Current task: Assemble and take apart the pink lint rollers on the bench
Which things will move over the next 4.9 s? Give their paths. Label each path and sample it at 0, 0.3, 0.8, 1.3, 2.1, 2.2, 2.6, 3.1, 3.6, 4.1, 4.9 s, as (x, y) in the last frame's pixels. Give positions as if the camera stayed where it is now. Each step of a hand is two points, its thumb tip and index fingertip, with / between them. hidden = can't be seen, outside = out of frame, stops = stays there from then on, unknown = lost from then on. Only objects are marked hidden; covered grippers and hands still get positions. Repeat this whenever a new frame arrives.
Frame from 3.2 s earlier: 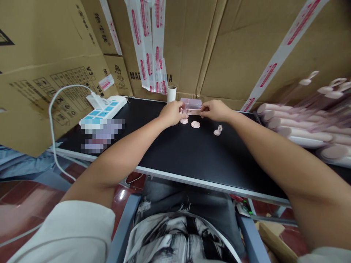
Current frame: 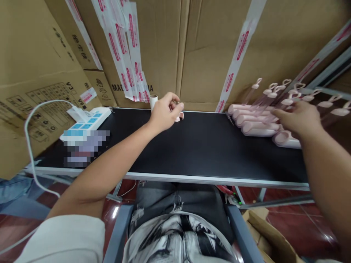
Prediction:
pink lint roller frame: (263, 129) (263, 128) (192, 129) (178, 103) (172, 99) (174, 102) (187, 117) (191, 127) (186, 134) (180, 137) (171, 142)
white adhesive paper roll: hidden hidden (193, 133) (183, 109) (178, 107) (179, 110) (191, 125) (191, 131) (191, 129) (191, 127) (192, 125)
translucent purple roller cover: hidden hidden (192, 132) (182, 110) (190, 112) (190, 113) (191, 113) (196, 113) stops
clear purple handle tube: hidden (280, 108) (186, 105) (157, 94) (152, 93) (156, 94) (175, 103) hidden hidden hidden hidden
left hand: (181, 106)/(178, 104) (191, 127)/(189, 125) (195, 121)/(189, 122) (177, 96)/(172, 104) (170, 93)/(167, 102) (173, 97)/(169, 104) (190, 115)/(182, 114) (197, 132)/(195, 121) (190, 133)/(186, 134) (191, 124)/(180, 127) (184, 133)/(178, 133)
right hand: (270, 113)/(279, 112) (272, 109)/(282, 111) (182, 102)/(190, 101) (181, 112)/(182, 112) (190, 114)/(191, 108) (189, 111)/(189, 104) (187, 120)/(194, 115) (187, 136)/(188, 126) (178, 146)/(181, 138) (180, 137)/(182, 126) (188, 135)/(188, 127)

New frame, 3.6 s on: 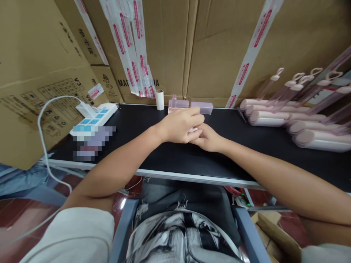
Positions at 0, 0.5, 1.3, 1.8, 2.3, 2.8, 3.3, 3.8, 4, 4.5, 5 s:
pink lint roller frame: (192, 131) (186, 134) (176, 139) (174, 134) stops
white adhesive paper roll: (198, 125) (198, 123) (199, 122) (199, 123) (198, 120) (196, 120) (189, 99) (192, 97) (194, 99) (208, 98) (210, 121)
round pink end disc: hidden hidden hidden hidden hidden (212, 126) (211, 112) (197, 115) stops
round pink end disc: hidden (198, 122) (192, 119) (189, 117) hidden hidden hidden hidden hidden (188, 109) (195, 118)
left hand: (197, 129)/(192, 130) (198, 120)/(186, 123) (191, 130)/(184, 129) (189, 126)/(189, 116) (189, 118)/(181, 113) (186, 113)/(179, 111) (178, 97)/(172, 97) (180, 95)/(173, 98) (182, 96)/(175, 99) (194, 108)/(183, 107) (198, 126)/(187, 119)
right hand: (184, 143)/(188, 135) (186, 133)/(188, 122) (195, 132)/(195, 123) (198, 133)/(193, 121) (202, 116)/(196, 117) (212, 124)/(199, 114) (210, 108)/(211, 109) (199, 119)/(193, 119) (198, 120)/(192, 119) (214, 96)/(217, 93) (206, 118)/(201, 117)

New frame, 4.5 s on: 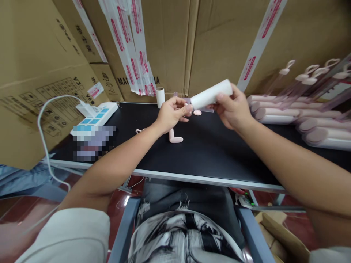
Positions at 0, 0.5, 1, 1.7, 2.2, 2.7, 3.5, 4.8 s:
pink lint roller frame: (173, 136) (173, 136) (173, 136) (173, 136) (173, 136) (175, 134) (198, 126) (206, 104)
white adhesive paper roll: (211, 95) (218, 120) (222, 119) (209, 120) (230, 100) (224, 98) stops
clear purple handle tube: (160, 131) (160, 131) (160, 131) (160, 131) (160, 131) (166, 130) (184, 122) (180, 102)
round pink end disc: (189, 107) (197, 116) (209, 116) stops
left hand: (196, 106)/(185, 105) (200, 125)/(188, 118) (193, 116)/(189, 114) (194, 113)/(189, 114) (183, 99)/(174, 105) (169, 136)/(170, 130) (193, 137)/(193, 127) (188, 111)/(175, 116)
right hand: (217, 93)/(221, 89) (209, 117)/(203, 115) (209, 117)/(213, 117) (199, 119)/(202, 118) (224, 99)/(232, 98) (227, 88)/(229, 94) (196, 123)/(185, 121) (210, 101)/(210, 101)

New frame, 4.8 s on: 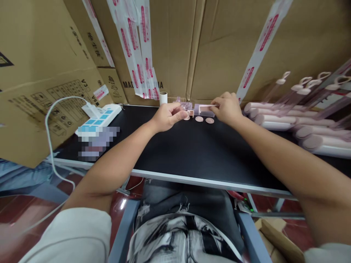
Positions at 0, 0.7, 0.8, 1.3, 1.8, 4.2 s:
pink lint roller frame: (207, 109) (200, 114) (201, 114) (200, 115) (202, 116) (209, 116)
clear purple handle tube: (185, 107) (185, 107) (185, 107) (185, 108) (190, 114) hidden
left hand: (191, 115)/(178, 119) (190, 116)/(178, 118) (191, 116)/(179, 118) (191, 116)/(178, 118) (192, 126)/(189, 119) (202, 117)/(199, 114)
right hand: (211, 106)/(211, 106) (205, 112)/(207, 112) (205, 113)/(207, 113) (205, 114)/(206, 114) (200, 116)/(198, 112) (214, 113)/(220, 112)

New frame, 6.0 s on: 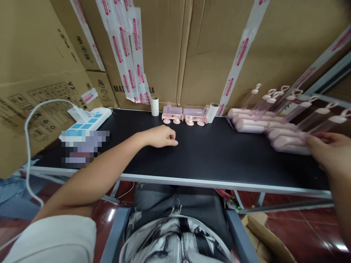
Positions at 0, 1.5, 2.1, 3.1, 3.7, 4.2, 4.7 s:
pink lint roller: (291, 143) (203, 108) (182, 120) (160, 118) stops
translucent purple roller cover: (291, 146) (175, 122) hidden (172, 128) stops
pink cap with hanging loop: (340, 118) (251, 87) (225, 110) (201, 120) (196, 123) (193, 126) (199, 120)
left hand: (177, 144)/(170, 145) (174, 127)/(172, 116) (190, 119)/(183, 110) (171, 110)/(171, 111) (169, 112)/(167, 105) (170, 115)/(164, 106) (167, 109)/(168, 106)

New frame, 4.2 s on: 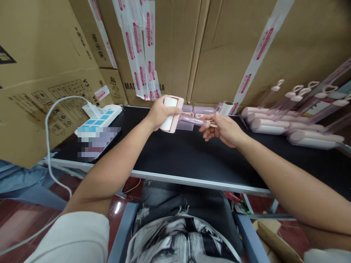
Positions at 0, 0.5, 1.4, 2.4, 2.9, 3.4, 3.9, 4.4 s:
pink lint roller: (172, 114) (171, 113) (174, 119) (174, 123) (180, 121) (191, 133) (201, 139) (193, 132)
pink cap with hanging loop: (207, 124) (214, 118) (213, 123) (204, 136) (211, 140) hidden hidden hidden
left hand: (182, 112)/(175, 102) (180, 106)/(179, 102) (178, 123)/(188, 110) (179, 127)/(185, 117) (191, 127)/(186, 111) (200, 144)/(197, 130) (212, 152)/(209, 139) (206, 136)/(200, 124)
right hand: (209, 117)/(204, 123) (209, 123)/(205, 117) (208, 125)/(202, 127) (199, 139)/(200, 132) (209, 134)/(200, 122) (204, 136)/(201, 120) (202, 145)/(206, 134) (198, 131)/(201, 124)

